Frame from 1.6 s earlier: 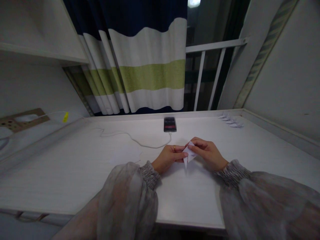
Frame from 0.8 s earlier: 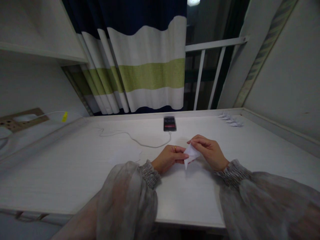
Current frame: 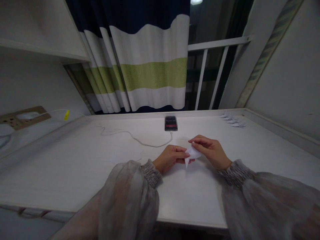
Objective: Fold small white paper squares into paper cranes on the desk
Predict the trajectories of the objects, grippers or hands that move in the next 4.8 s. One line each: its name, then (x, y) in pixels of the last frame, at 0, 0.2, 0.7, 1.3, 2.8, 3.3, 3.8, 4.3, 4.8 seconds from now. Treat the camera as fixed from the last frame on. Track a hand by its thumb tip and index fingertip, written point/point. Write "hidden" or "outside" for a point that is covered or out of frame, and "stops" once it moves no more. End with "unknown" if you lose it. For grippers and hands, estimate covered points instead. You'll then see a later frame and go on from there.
partly folded white paper crane: (191, 154) (192, 153) (192, 153) (192, 153) (193, 154) (192, 153) (193, 155) (185, 145) (185, 148)
left hand: (192, 156)/(194, 155) (193, 156)/(194, 155) (192, 155)/(193, 155) (192, 153)/(194, 155) (194, 156)/(194, 158) (193, 155)/(192, 158) (194, 156)/(192, 159) (187, 145)/(186, 145) (189, 146)/(187, 147)
right hand: (192, 143)/(189, 144) (193, 143)/(190, 145) (193, 141)/(190, 144) (189, 146)/(190, 151) (191, 141)/(192, 150) (194, 140)/(193, 144) (191, 142)/(195, 148) (193, 139)/(188, 141) (189, 145)/(187, 144)

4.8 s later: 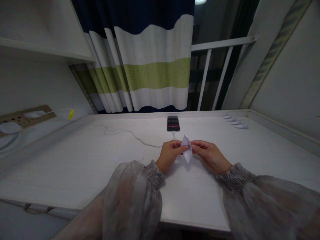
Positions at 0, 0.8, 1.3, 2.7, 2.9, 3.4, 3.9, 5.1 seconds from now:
partly folded white paper crane: (187, 149) (188, 149) (190, 155) (190, 156) (191, 157) (190, 158) (189, 155) (186, 147)
left hand: (192, 147)/(189, 148) (193, 148)/(192, 148) (193, 155)/(193, 155) (197, 156)/(193, 158) (197, 156)/(193, 159) (197, 157)/(195, 159) (194, 155)/(189, 154) (190, 148)/(188, 145)
right hand: (191, 146)/(189, 145) (190, 146)/(191, 147) (192, 144)/(189, 147) (193, 143)/(193, 146) (198, 138)/(195, 142) (192, 145)/(193, 152) (188, 148)/(192, 153) (188, 149)/(191, 151)

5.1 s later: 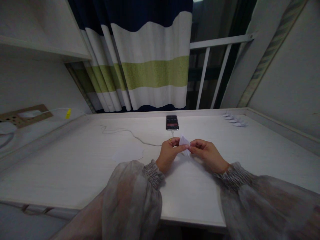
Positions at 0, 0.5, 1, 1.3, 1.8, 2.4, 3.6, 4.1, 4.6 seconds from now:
partly folded white paper crane: (185, 146) (186, 145) (187, 149) (187, 148) (188, 152) (185, 147) (186, 143) (190, 145) (191, 151)
left hand: (189, 146)/(187, 143) (190, 145)/(185, 147) (189, 146)/(182, 151) (189, 146)/(184, 149) (192, 148)/(188, 148) (186, 142)/(183, 143) (181, 138)/(181, 141) (186, 145)/(185, 147) (188, 149)/(185, 157)
right hand: (187, 147)/(191, 149) (189, 146)/(188, 148) (189, 146)/(188, 152) (189, 146)/(188, 148) (189, 147)/(189, 152) (187, 145)/(187, 149) (199, 132)/(194, 136) (193, 142)/(197, 147) (194, 147)/(199, 151)

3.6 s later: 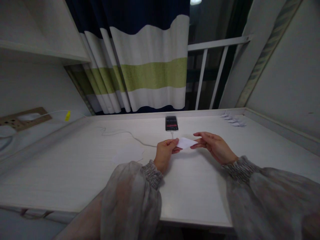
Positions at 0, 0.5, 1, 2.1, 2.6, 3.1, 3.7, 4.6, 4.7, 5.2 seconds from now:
partly folded white paper crane: (186, 143) (190, 145) (191, 151) (191, 162) (190, 157) (186, 154) (187, 152) (190, 151) (189, 153) (188, 157)
left hand: (180, 139)/(181, 142) (186, 145)/(185, 147) (188, 150)/(185, 157) (195, 159)/(185, 148) (192, 155)/(182, 146) (190, 152)/(180, 144) (190, 152)/(179, 144) (184, 148)/(181, 144) (187, 156)/(186, 151) (187, 161)/(187, 159)
right hand: (198, 132)/(194, 136) (192, 143)/(197, 148) (194, 147)/(199, 151) (188, 155)/(192, 158) (192, 152)/(199, 160) (190, 150)/(197, 157) (195, 141)/(197, 145) (195, 149)/(196, 145) (193, 151)/(194, 147) (192, 157)/(191, 158)

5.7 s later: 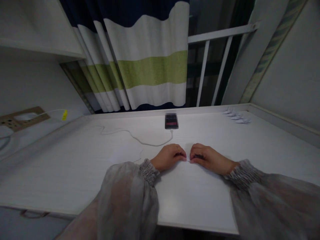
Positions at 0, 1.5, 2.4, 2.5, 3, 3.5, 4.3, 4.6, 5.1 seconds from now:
right hand: (190, 161)/(191, 163) (191, 156)/(188, 159) (193, 154)/(191, 157) stops

